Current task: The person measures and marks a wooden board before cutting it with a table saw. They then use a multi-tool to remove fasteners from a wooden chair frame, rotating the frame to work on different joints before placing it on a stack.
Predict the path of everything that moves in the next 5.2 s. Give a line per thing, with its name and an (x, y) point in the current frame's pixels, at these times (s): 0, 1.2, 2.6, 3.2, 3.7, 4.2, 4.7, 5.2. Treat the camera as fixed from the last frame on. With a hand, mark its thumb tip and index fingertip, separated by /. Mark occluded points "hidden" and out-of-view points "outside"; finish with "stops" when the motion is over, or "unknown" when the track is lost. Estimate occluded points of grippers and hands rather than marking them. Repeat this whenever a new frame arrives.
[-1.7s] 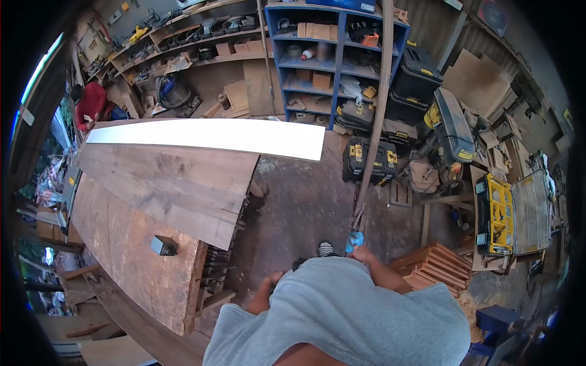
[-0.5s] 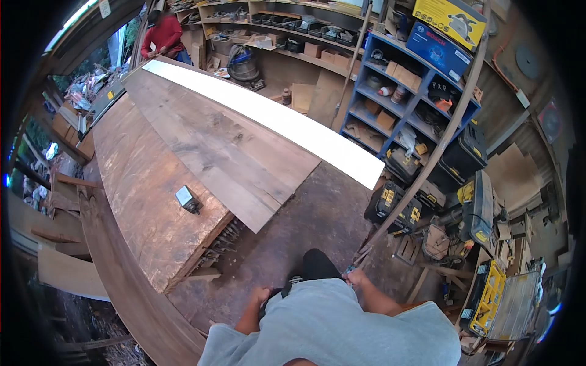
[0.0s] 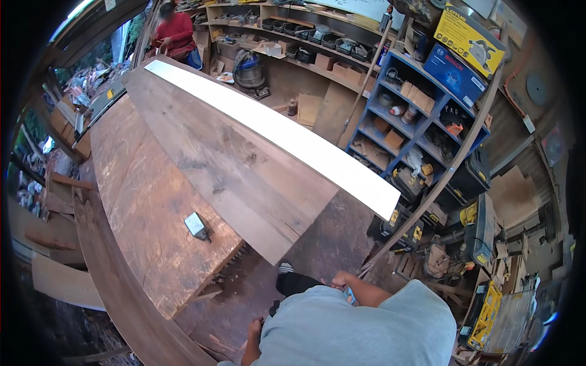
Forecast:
left hand: (261, 319)/(263, 318) (174, 322)/(178, 323) (106, 294)/(109, 295) (82, 237)/(85, 239) (74, 198)/(76, 201) (80, 180)/(82, 183) (77, 140)/(78, 140) (76, 125)/(77, 123)
right hand: (332, 285)/(333, 288) (255, 333)/(259, 335) (124, 281)/(123, 285) (79, 190)/(82, 192) (101, 195)/(101, 198) (89, 167)/(90, 168) (84, 137)/(86, 137) (85, 145)/(89, 137)

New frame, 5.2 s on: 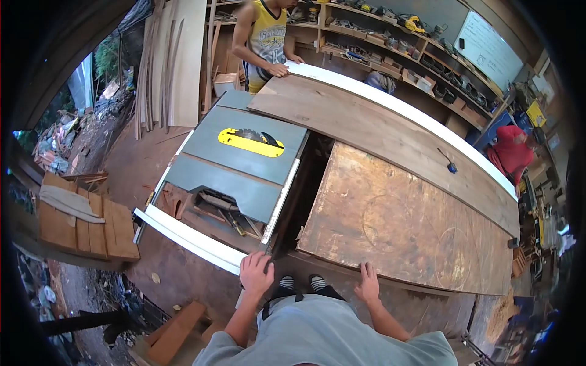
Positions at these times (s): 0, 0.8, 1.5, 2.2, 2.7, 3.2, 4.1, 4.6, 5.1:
left hand: (270, 264)/(268, 257) (293, 260)/(292, 249) (363, 284)/(358, 261) (366, 287)/(359, 261) (393, 269)/(380, 259) (459, 281)/(460, 265) (463, 285)/(466, 262) (463, 269)/(464, 252) (520, 286)/(518, 286)
right hand: (357, 284)/(363, 264) (352, 285)/(363, 264) (385, 356)/(380, 358) (445, 292)/(447, 288) (449, 296)/(461, 284) (459, 297)/(466, 286) (491, 298)/(495, 292) (480, 338)/(478, 339) (483, 335)/(481, 334)

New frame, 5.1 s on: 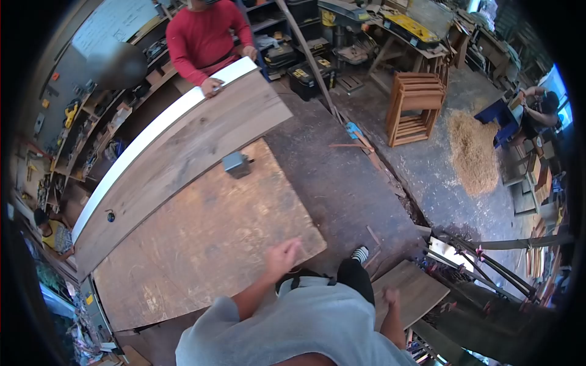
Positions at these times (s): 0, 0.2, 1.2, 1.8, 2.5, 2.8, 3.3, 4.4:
left hand: (298, 242)/(298, 243) (365, 245)/(358, 246) (334, 50)/(333, 51) (283, 23)/(282, 25) (237, 6)/(234, 8) (219, 15)/(217, 18) (213, 44)/(212, 47) (150, 71)/(151, 74)
right hand: (387, 289)/(384, 288) (419, 236)/(421, 232) (399, 129)/(398, 133) (322, 46)/(319, 47) (249, 8)/(248, 5) outside (239, 0)/outside unknown

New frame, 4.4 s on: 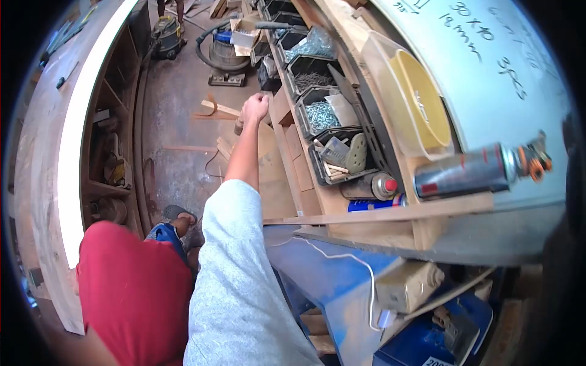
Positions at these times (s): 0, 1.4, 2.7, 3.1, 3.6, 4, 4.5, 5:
grey metal multi-tool pliers: hidden hidden hidden (177, 345) outside outside hidden hidden
left hand: (265, 97)/(263, 98) (275, 77)/(274, 74) (220, 211)/(218, 208) (193, 346)/(192, 338) outside outside unknown

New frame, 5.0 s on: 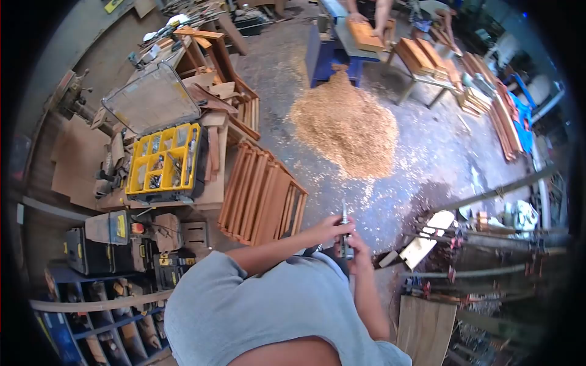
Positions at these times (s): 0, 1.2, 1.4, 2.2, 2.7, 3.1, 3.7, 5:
grey metal multi-tool pliers: (344, 234) (259, 18) (253, 12) (216, 10) (188, 12) (179, 14) stops
left hand: (352, 227)/(355, 224) (252, 16)/(257, 17) (245, 13)/(250, 13) (215, 8)/(212, 13) (197, 17)/(192, 18) (181, 27)/(178, 29) stops
right hand: (350, 240)/(342, 225) (268, 14)/(259, 20) (261, 7)/(254, 14) (214, 5)/(209, 12) (186, 8)/(180, 11) (179, 13)/(171, 14) stops

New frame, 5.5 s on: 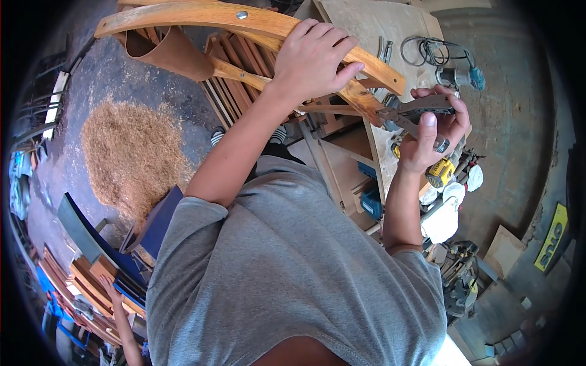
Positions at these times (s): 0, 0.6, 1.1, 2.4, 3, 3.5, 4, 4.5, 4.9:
grey metal multi-tool pliers: (415, 116) (416, 119) (415, 124) (415, 118) (416, 118) (417, 123) (417, 121) (421, 116) (432, 114)
right hand: (428, 110)/(453, 97) (427, 108)/(451, 100) (450, 150)/(452, 105) (445, 129)/(452, 95) (443, 129)/(451, 95) (441, 138)/(449, 102) (444, 139)/(444, 102) (450, 135)/(439, 96) (471, 127)/(462, 90)

